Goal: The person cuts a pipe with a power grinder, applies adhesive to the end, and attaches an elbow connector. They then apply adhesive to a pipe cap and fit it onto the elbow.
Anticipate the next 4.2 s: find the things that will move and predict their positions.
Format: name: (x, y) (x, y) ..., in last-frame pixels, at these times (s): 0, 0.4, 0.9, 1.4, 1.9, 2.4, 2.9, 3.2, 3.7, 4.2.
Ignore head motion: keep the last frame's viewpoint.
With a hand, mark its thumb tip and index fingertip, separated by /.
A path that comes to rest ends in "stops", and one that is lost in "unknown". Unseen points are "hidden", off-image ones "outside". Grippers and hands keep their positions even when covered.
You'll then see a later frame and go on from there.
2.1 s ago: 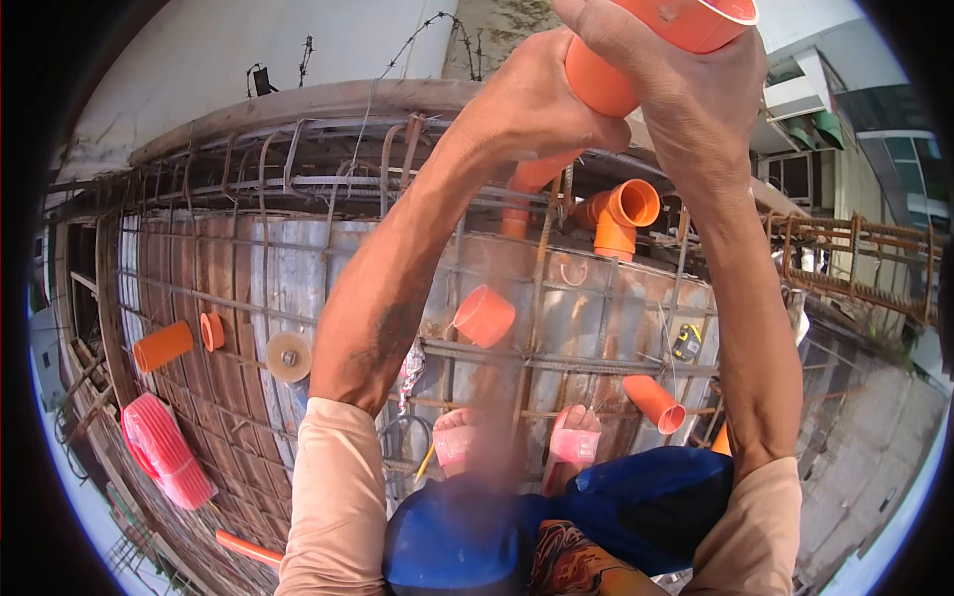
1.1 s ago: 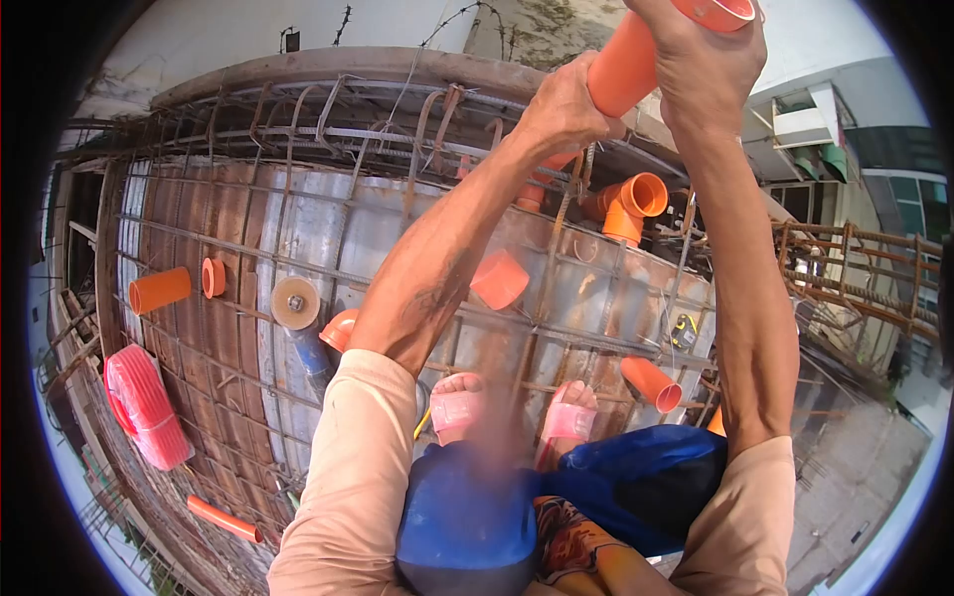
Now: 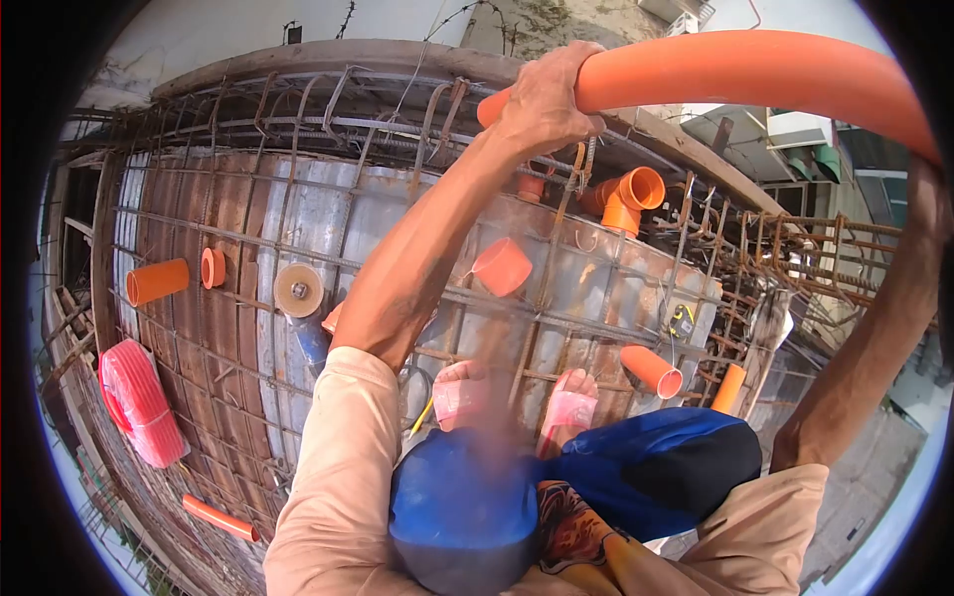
long orange PVC pipe: (715, 69) (770, 318) (573, 418) (521, 406) (502, 369) (510, 369) (510, 369) (510, 369) (515, 373) (529, 371)
blue angle grinder: (310, 334) (310, 334) (310, 334) (310, 334) (310, 337) (263, 337) (294, 327) (301, 318) (358, 319) (422, 325)
left hand: (606, 117)/(603, 63) (585, 262)/(586, 212) (524, 296)/(528, 278) (309, 355)/(275, 357) (322, 342)/(300, 337) (264, 352)/(281, 321) (264, 311)/(291, 285) (274, 304)/(299, 281) (326, 299)/(366, 305) (399, 303)/(436, 312)
right hand: (847, 100)/(858, 83) (840, 480)/(844, 474) (742, 507)/(776, 503) (485, 396)/(495, 332) (455, 356)/(455, 298) (300, 422)/(314, 383) (369, 367)/(337, 379) (372, 365)/(351, 375) (484, 307)/(468, 308) (546, 345)/(494, 342)

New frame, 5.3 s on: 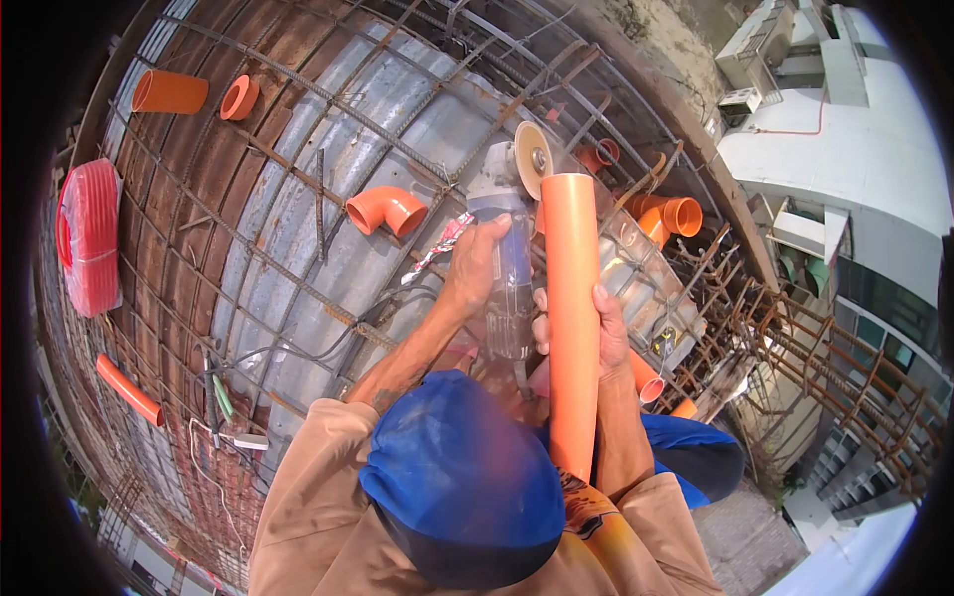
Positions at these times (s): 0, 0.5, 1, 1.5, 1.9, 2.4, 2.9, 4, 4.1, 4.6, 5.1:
blue angle grinder: (508, 246) (510, 248) (514, 251) (517, 256) (515, 252) (517, 253) (519, 254) (525, 256) stops
left hand: (500, 217)/(521, 249) (502, 220)/(523, 244) (507, 221)/(527, 245) (510, 227)/(530, 254) (506, 221)/(526, 246) (507, 222)/(526, 248) (513, 226)/(530, 251) (520, 229)/(530, 257) stops
right hand: (601, 286)/(551, 278) (595, 275)/(558, 275) (587, 273)/(569, 271) (589, 274)/(580, 270) (584, 273)/(575, 268) (584, 277)/(578, 268) (586, 275)/(583, 256) (596, 271)/(588, 256) (592, 274)/(588, 259) (597, 271)/(583, 260) (594, 270)/(591, 256)

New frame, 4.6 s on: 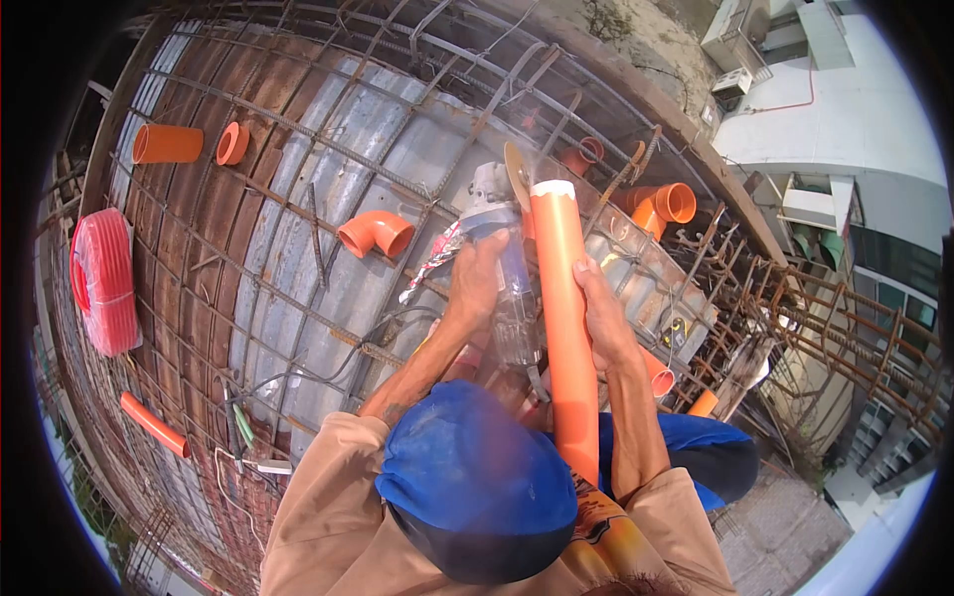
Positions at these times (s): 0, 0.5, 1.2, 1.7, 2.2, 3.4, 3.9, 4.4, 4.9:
blue angle grinder: (507, 259) (508, 259) (509, 258) (510, 260) (509, 261) (507, 260) (508, 259) (489, 245) (422, 233)
left hand: (496, 235)/(510, 250) (496, 233)/(510, 248) (502, 236)/(509, 242) (506, 234)/(514, 233) (504, 237)/(510, 235) (501, 237)/(505, 234) (501, 237)/(507, 234) (478, 223)/(495, 229) (399, 210)/(437, 225)
right hand: (573, 264)/(564, 257) (568, 263)/(570, 251) (570, 263)/(569, 255) (555, 266)/(574, 242) (559, 273)/(571, 252) (555, 271)/(570, 245) (554, 274)/(576, 246) (543, 283)/(587, 242) (558, 467)/(588, 402)

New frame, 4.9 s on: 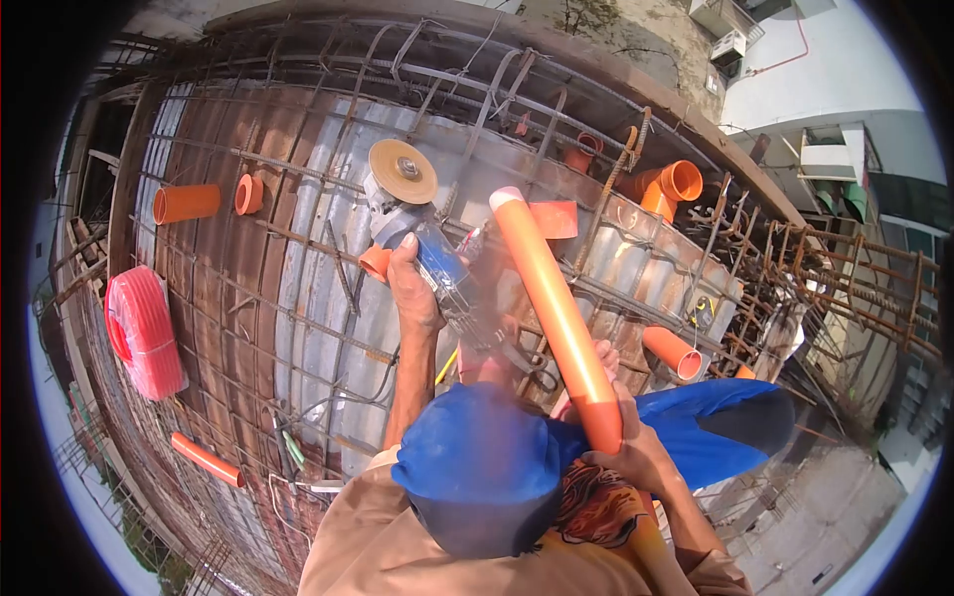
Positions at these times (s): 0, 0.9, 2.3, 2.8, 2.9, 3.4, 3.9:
long orange PVC pipe: (566, 331) (706, 288) (615, 332) (606, 320) (606, 319) (596, 323) (599, 327)
blue angle grinder: (428, 253) (326, 290) (479, 236) (528, 252) (529, 251) (529, 258) (530, 260)
left hand: (403, 236)/(441, 244) (311, 282)/(336, 275) (445, 206)/(492, 228) (509, 220)/(537, 245) (513, 221)/(539, 246) (513, 225)/(538, 252) (515, 228)/(538, 254)
right hand: (582, 457)/(607, 391) (853, 358)/(896, 337) (609, 340)/(606, 310) (617, 283)/(580, 294) (619, 280)/(579, 293) (612, 273)/(572, 288) (606, 270)/(585, 269)

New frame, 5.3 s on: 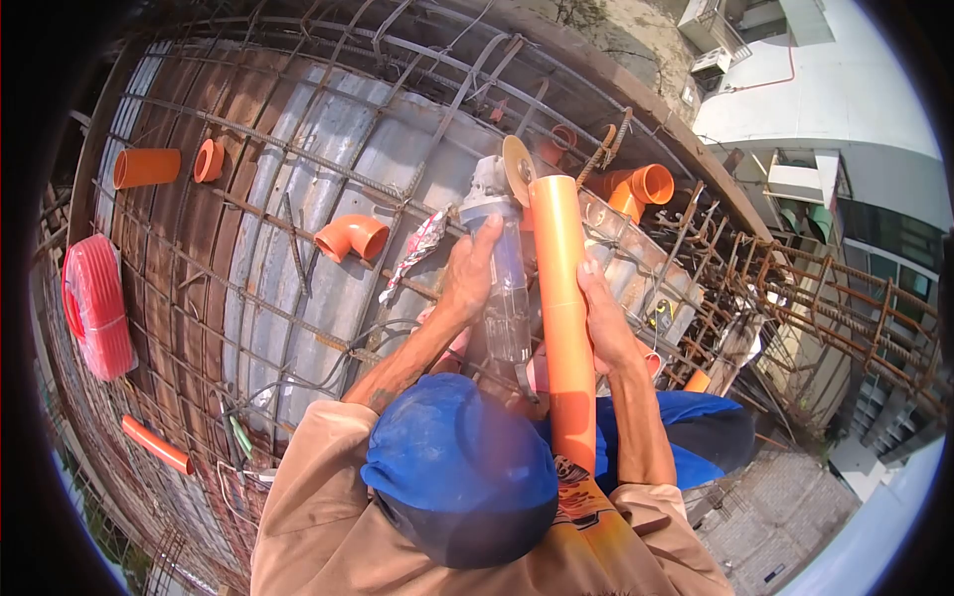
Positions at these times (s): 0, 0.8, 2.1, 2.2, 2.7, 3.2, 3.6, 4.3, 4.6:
right hand: (571, 268)/(566, 254) (573, 270)/(564, 256) (568, 276)/(571, 264) (565, 279)/(571, 263) (566, 273)/(574, 254) (562, 275)/(571, 259) (563, 275)/(572, 259) (562, 277)/(573, 254) (553, 276)/(571, 258)

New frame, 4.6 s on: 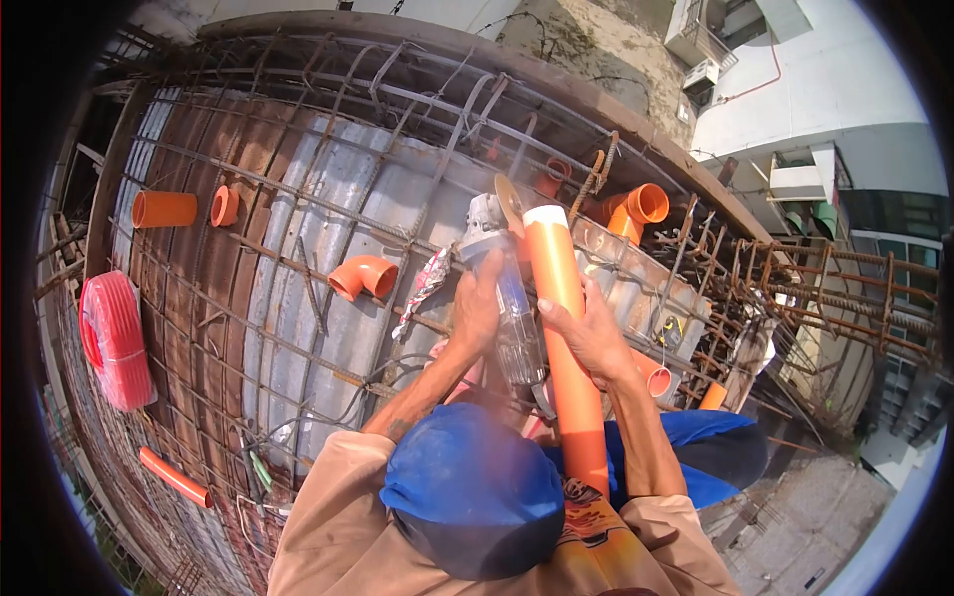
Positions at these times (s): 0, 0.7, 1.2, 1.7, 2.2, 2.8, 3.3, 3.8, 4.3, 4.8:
long orange PVC pipe: (568, 352) (568, 352) (576, 365) (567, 346) (567, 346) (578, 368) (784, 406) (674, 287) (666, 320) (577, 407)
blue angle grinder: (502, 286) (502, 283) (471, 276) (402, 266) (368, 265) (245, 301) (248, 300) stops
left hand: (490, 255)/(506, 268) (489, 252)/(507, 270) (459, 238)/(483, 261) (391, 257)/(420, 249) (400, 273)/(350, 250) (254, 296)/(243, 292) (249, 296)/(235, 313) (348, 282)/(306, 243) (468, 232)/(468, 215) (497, 266)/(506, 245)
right hand: (550, 298)/(569, 281) (549, 296)/(574, 271) (541, 312)/(582, 260) (460, 309)/(431, 346) (407, 332)/(414, 325) (560, 383)/(563, 355) (885, 322)/(846, 243) (759, 304)/(743, 288) (846, 375)/(839, 349) (712, 462)/(721, 458)

